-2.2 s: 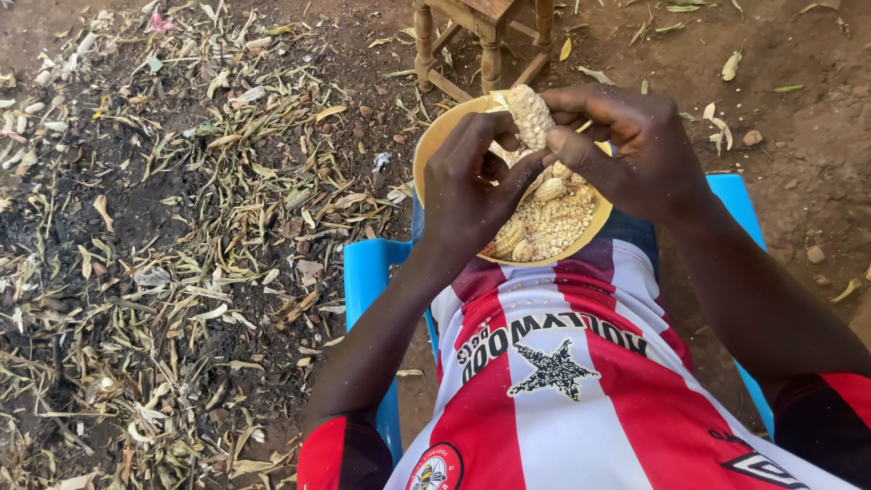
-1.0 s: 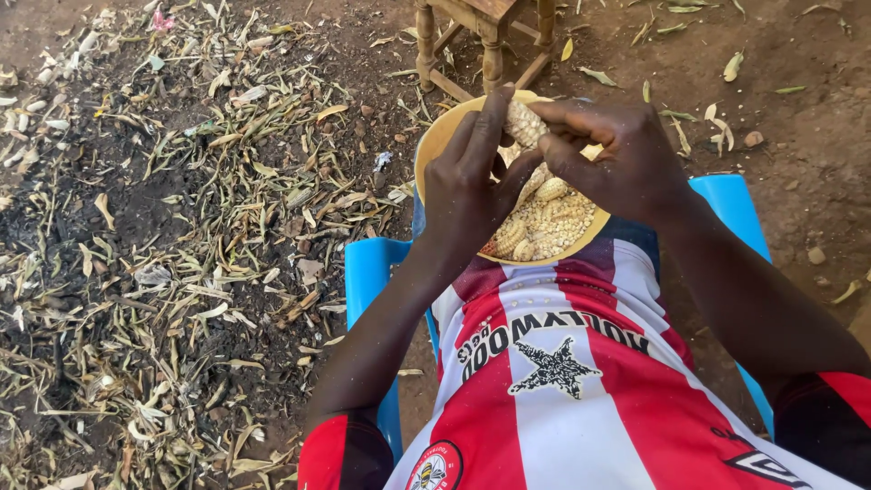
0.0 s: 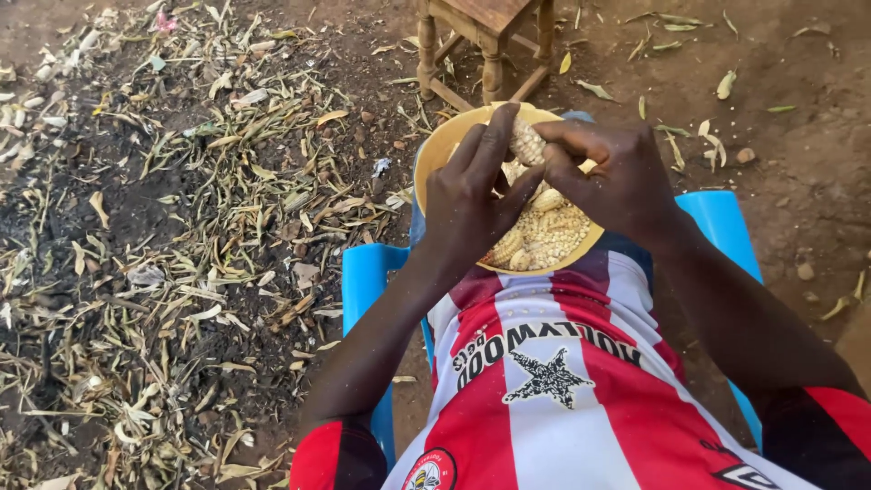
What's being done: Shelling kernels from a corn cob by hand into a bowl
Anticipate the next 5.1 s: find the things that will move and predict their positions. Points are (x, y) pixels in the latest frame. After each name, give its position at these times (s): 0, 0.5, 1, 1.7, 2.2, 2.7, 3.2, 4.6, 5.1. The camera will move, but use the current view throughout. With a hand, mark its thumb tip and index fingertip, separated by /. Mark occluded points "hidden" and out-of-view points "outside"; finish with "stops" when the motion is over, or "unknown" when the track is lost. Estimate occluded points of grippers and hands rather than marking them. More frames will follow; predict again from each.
left hand: (544, 168)/(512, 104) (546, 164)/(500, 89) (537, 162)/(509, 102) (534, 161)/(509, 108) (534, 161)/(518, 103) (544, 160)/(518, 102) (546, 160)/(521, 100) (540, 164)/(514, 110) (534, 162)/(503, 100)
right hand: (551, 148)/(538, 127) (554, 148)/(536, 120) (543, 167)/(538, 124) (540, 167)/(532, 138) (558, 154)/(530, 135) (560, 147)/(537, 124) (558, 144)/(545, 127) (564, 139)/(543, 123) (552, 153)/(551, 140)

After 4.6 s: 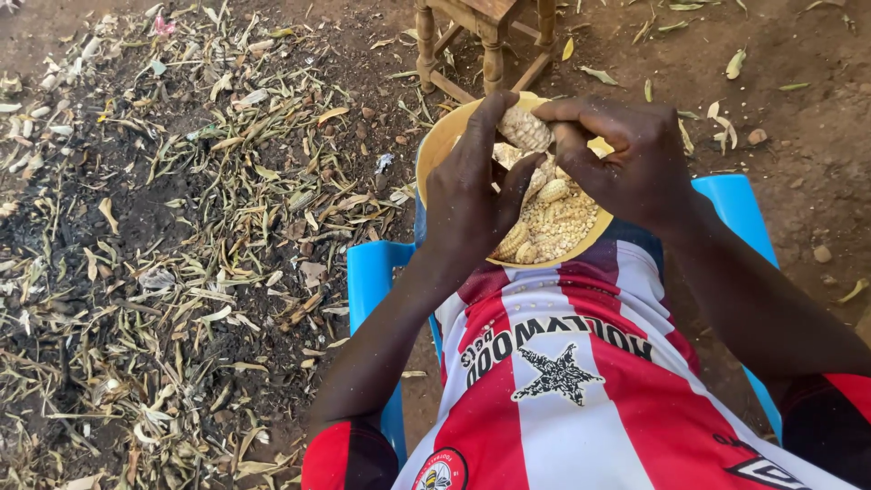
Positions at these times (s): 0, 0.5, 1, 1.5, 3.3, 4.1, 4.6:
small pale corn cob: (524, 129) (524, 126) (530, 127) (526, 122) (516, 71) (552, 105) (562, 115)
left hand: (540, 155)/(510, 101) (533, 154)/(498, 91) (532, 158)/(514, 92) (525, 146)/(502, 83) (520, 90)/(506, 63) (545, 113)/(549, 56) (577, 142)/(575, 65)
right hand: (563, 128)/(541, 113) (550, 144)/(549, 130) (542, 148)/(552, 127) (562, 129)/(555, 100) (687, 46)/(696, 54) (569, 125)/(569, 80) (585, 120)/(573, 76)

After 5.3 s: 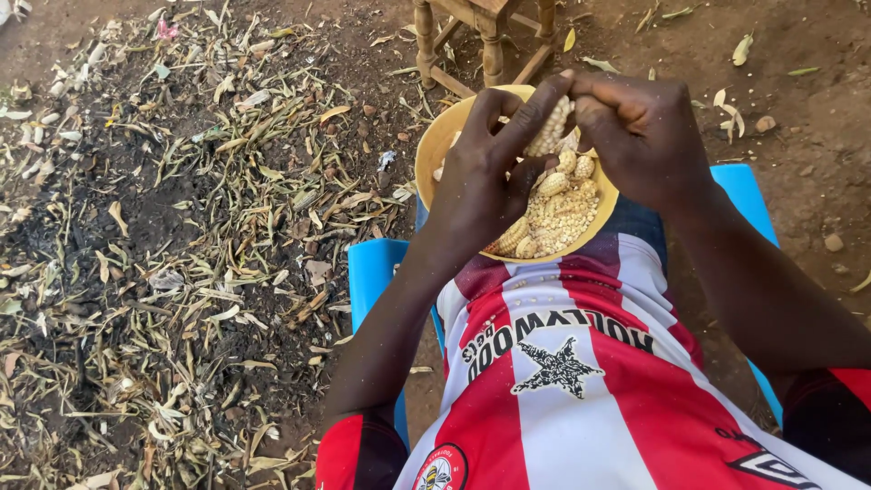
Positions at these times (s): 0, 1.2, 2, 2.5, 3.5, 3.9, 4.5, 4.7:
left hand: (552, 152)/(557, 81) (549, 152)/(546, 81) (549, 142)/(545, 70) (546, 141)/(547, 75) (538, 145)/(538, 70) (545, 145)/(542, 70) (539, 143)/(545, 80) (540, 145)/(549, 80)
right hand: (582, 100)/(559, 109) (568, 115)/(593, 136) (571, 108)/(579, 132) (566, 114)/(538, 88) (556, 122)/(536, 75) (576, 108)/(544, 87) (564, 119)/(568, 130) (571, 117)/(572, 132)

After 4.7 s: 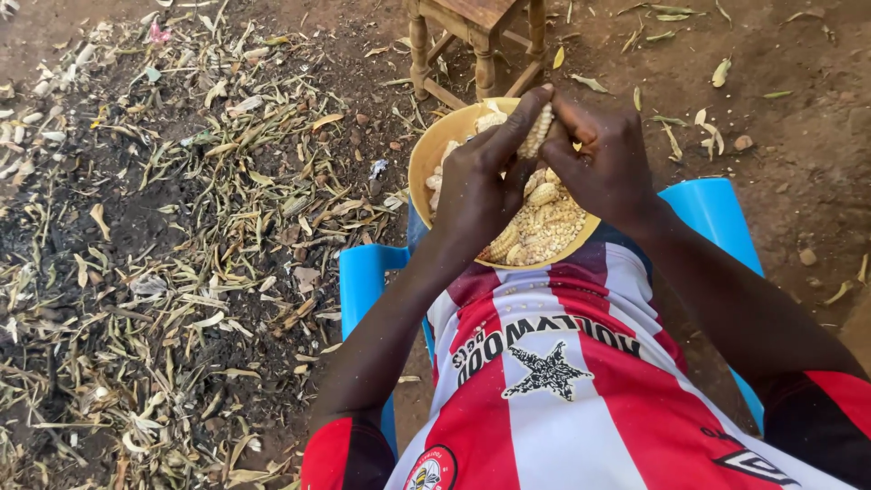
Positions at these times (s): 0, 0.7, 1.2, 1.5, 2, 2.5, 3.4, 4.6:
left hand: (530, 155)/(539, 93) (545, 157)/(520, 77) (544, 159)/(548, 98) (542, 157)/(550, 94) (543, 154)/(557, 104) (555, 156)/(524, 78) (554, 156)/(526, 81) (564, 162)/(529, 74)
right hand: (559, 128)/(561, 143) (543, 133)/(529, 84) (555, 106)/(537, 99) (560, 102)/(544, 110) (569, 92)/(543, 107) (542, 112)/(521, 100) (543, 109)/(529, 95) (562, 100)/(548, 111)

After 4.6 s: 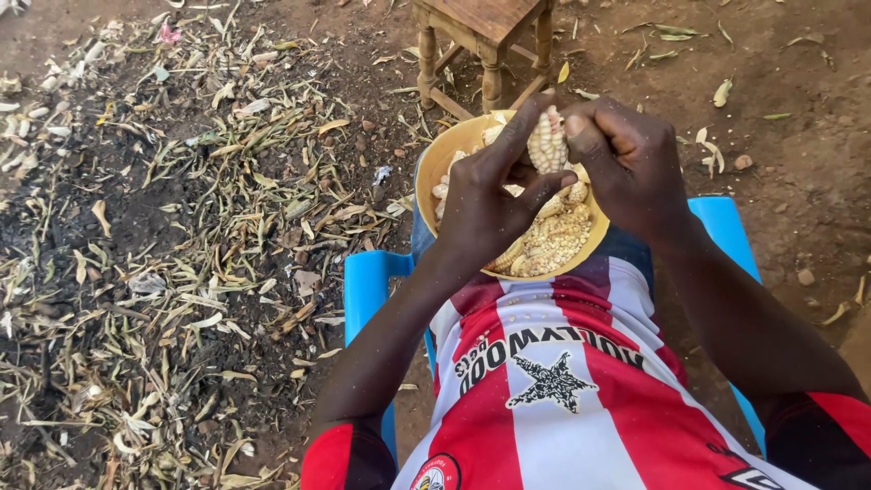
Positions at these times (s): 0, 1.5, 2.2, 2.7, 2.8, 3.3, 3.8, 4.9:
small pale corn cob: (547, 140) (545, 136) (538, 136) (530, 134) (536, 136) (545, 143) (554, 154) (540, 142)
left hand: (575, 180)/(545, 95) (553, 167)/(538, 100) (557, 172)/(527, 95) (550, 166)/(519, 93) (556, 167)/(526, 94) (571, 184)/(529, 86) (566, 187)/(559, 109) (566, 179)/(535, 94)
right hand: (577, 121)/(561, 131) (566, 149)/(555, 122) (567, 137)/(555, 119) (599, 150)/(589, 111) (617, 196)/(615, 121) (585, 182)/(602, 97) (575, 170)/(569, 150) (567, 142)/(557, 129)

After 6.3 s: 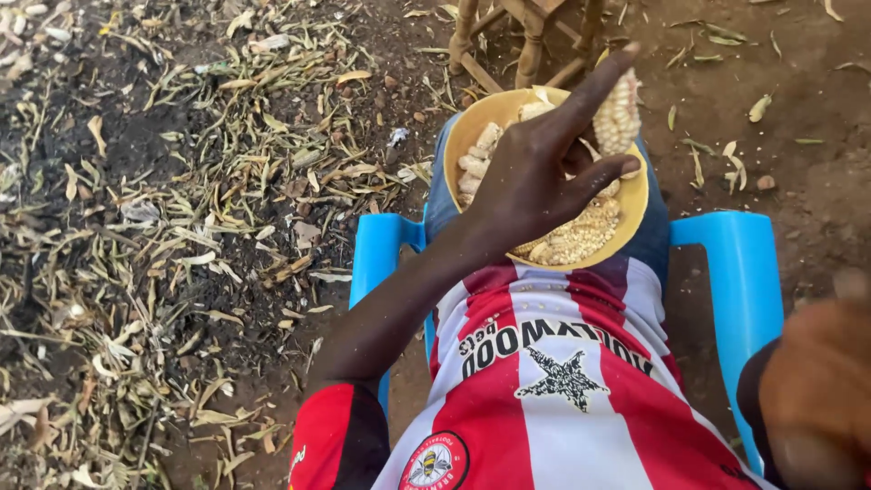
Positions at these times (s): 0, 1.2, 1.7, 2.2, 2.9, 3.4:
small pale corn cob: (616, 112) (614, 130) (599, 136) (616, 139) (623, 120) (635, 112)
left hand: (635, 165)/(622, 58) (610, 159)/(627, 83) (598, 167)/(599, 68) (612, 167)/(621, 89) (637, 176)/(610, 67) (631, 152)/(629, 73)
right hand: (789, 323)/(852, 179) (640, 131)/(625, 114) (613, 109)/(581, 96) (645, 95)/(623, 128) (652, 99)/(645, 79) (646, 110)/(654, 73)

